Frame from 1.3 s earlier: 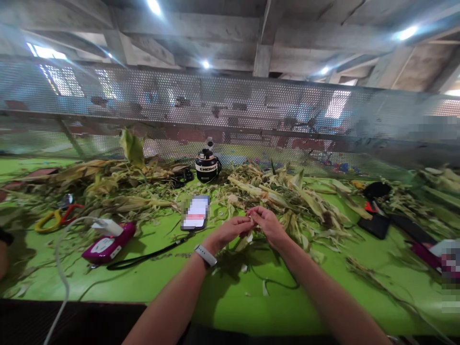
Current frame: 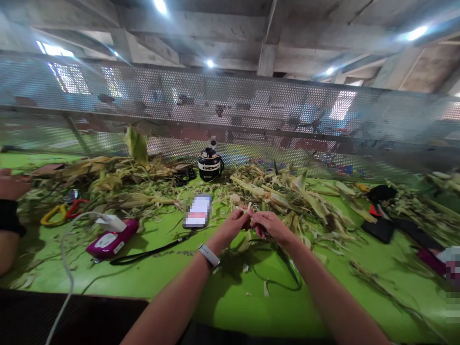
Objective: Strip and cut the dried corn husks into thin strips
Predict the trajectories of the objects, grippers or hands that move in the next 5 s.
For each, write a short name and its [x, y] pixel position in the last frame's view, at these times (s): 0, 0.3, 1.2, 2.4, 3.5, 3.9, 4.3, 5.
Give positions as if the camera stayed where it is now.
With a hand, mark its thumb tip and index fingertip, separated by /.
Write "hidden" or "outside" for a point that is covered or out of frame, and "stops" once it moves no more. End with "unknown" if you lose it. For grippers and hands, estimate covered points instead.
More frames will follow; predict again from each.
left hand: [255, 210]/[250, 220] [253, 211]/[248, 217] [253, 209]/[254, 205] [252, 210]/[250, 220] [253, 211]/[252, 220] [255, 215]/[251, 218] [255, 220]/[251, 225] [253, 214]/[248, 213]
right hand: [250, 213]/[255, 229] [251, 217]/[259, 228] [248, 216]/[251, 225] [253, 211]/[255, 216] [253, 215]/[252, 221] stops

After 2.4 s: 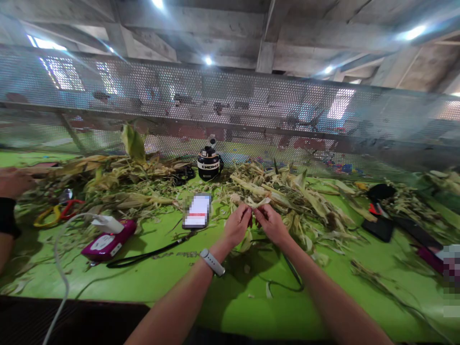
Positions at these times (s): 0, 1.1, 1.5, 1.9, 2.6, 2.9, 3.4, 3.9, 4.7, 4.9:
small pale folded husk piece: [255, 205] [248, 205] [249, 208] [248, 214] [244, 209] [234, 204] [221, 191] [208, 188] [210, 189] [213, 191]
left hand: [253, 209]/[251, 219] [254, 211]/[253, 219] [257, 215]/[252, 217] [256, 220]/[252, 225] [254, 213]/[249, 212] [244, 203]/[239, 205] [218, 191]/[221, 191] [203, 188]/[208, 187] [207, 189]/[212, 190] [210, 190]/[214, 193]
right hand: [254, 210]/[256, 216] [254, 215]/[252, 221] [256, 212]/[258, 219] [256, 213]/[256, 219] [254, 213]/[255, 221] [263, 202]/[263, 210] [260, 209]/[260, 212] [271, 201]/[267, 200] [247, 238]/[244, 238] [244, 237]/[242, 237]

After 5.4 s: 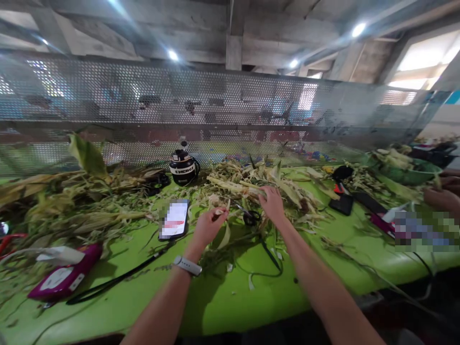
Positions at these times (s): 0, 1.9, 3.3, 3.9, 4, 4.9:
large yellow-green corn husk: [277, 203] [277, 203] [249, 194] [247, 189] [250, 191] [262, 201]
left hand: [230, 215]/[228, 214] [244, 183]/[243, 186] [247, 189]/[242, 192] [243, 187]/[240, 191] [246, 190]/[243, 193] [255, 196]/[251, 185]
right hand: [260, 195]/[257, 191] [276, 183]/[272, 175] [259, 209]/[258, 211] [262, 197]/[266, 203] [263, 192]/[269, 200] [277, 179]/[277, 178]

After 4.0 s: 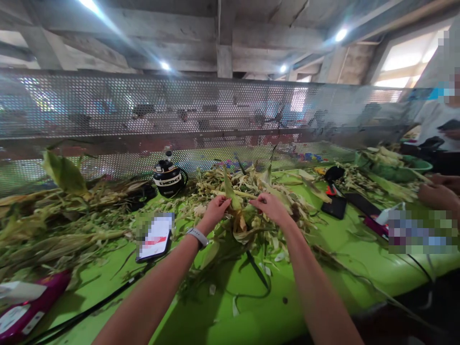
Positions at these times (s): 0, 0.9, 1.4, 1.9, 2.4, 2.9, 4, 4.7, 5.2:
large yellow-green corn husk: [234, 201] [246, 212] [239, 205] [233, 204] [221, 196] [231, 187] [246, 178] [283, 187] [282, 192]
green corn husk strip: hidden hidden hidden hidden hidden hidden hidden [236, 199] [237, 214]
left hand: [232, 200]/[230, 202] [241, 205]/[236, 193] [239, 202]/[232, 211] [227, 195]/[221, 203] [230, 197]/[225, 208] [247, 207]/[245, 213] [241, 200]/[236, 210] [262, 221]/[263, 226] [246, 219]/[245, 219]
right hand: [249, 201]/[256, 208] [262, 186]/[263, 185] [246, 208]/[240, 205] [256, 210]/[251, 209] [240, 212]/[240, 214] [248, 207]/[245, 210] [246, 203]/[246, 205] [249, 197]/[249, 202] unknown

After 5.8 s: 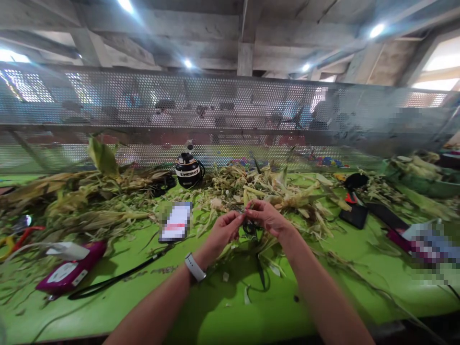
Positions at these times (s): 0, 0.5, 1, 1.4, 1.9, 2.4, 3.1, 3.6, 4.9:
black-handled scissors: [249, 225] [249, 225] [249, 225] [249, 225] [249, 225] [247, 220] [260, 215] [253, 201] [255, 197]
green corn husk strip: [244, 212] [246, 205] [240, 213] [240, 215] [238, 209] [223, 196] [220, 191] [217, 191] [217, 184]
left hand: [246, 217]/[243, 225] [240, 214]/[236, 220] [239, 218]/[235, 222] [231, 218]/[223, 222] [222, 211]/[220, 213] [214, 200]/[211, 202] [211, 198]/[209, 200] [209, 196]/[207, 199] [212, 198]/[211, 197]
right hand: [248, 212]/[249, 210] [254, 205]/[257, 204] [244, 213]/[241, 206] [250, 213]/[257, 217] [254, 207]/[260, 212] [251, 226]/[253, 224] [258, 216]/[259, 218] [253, 208]/[257, 211] [255, 197]/[259, 207]

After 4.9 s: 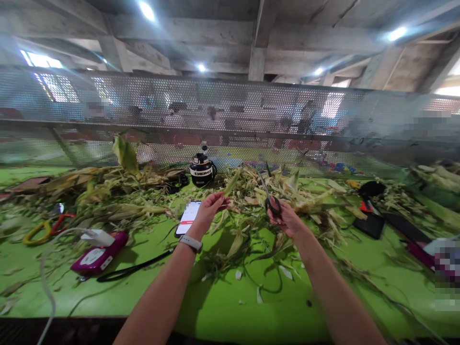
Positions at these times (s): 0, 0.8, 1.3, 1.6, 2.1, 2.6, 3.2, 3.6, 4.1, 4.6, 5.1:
black-handled scissors: [270, 199] [255, 220] [255, 219] [255, 219] [253, 217] [252, 215] [261, 217] [261, 219] hidden hidden hidden
green corn husk strip: [232, 185] [223, 185] [220, 202] [219, 204] [221, 207] [224, 206] [232, 206] [255, 222] [248, 211] [243, 213] [239, 202]
left hand: [227, 198]/[225, 196] [232, 200]/[229, 201] [233, 200]/[233, 202] [224, 197]/[229, 201] [229, 199]/[238, 205] [231, 201]/[241, 207] [241, 206]/[239, 207] [243, 213]/[244, 212] [241, 208]/[242, 207] [242, 204]/[238, 211] [246, 208]/[241, 216]
right hand: [270, 199]/[272, 210] [249, 221]/[255, 223] [247, 222]/[255, 223] [246, 222]/[254, 223] [244, 218]/[252, 223] [244, 217]/[254, 222] [262, 219]/[269, 221] [266, 219]/[267, 220] [247, 220]/[253, 224] [245, 223]/[247, 230] [243, 222]/[248, 228]

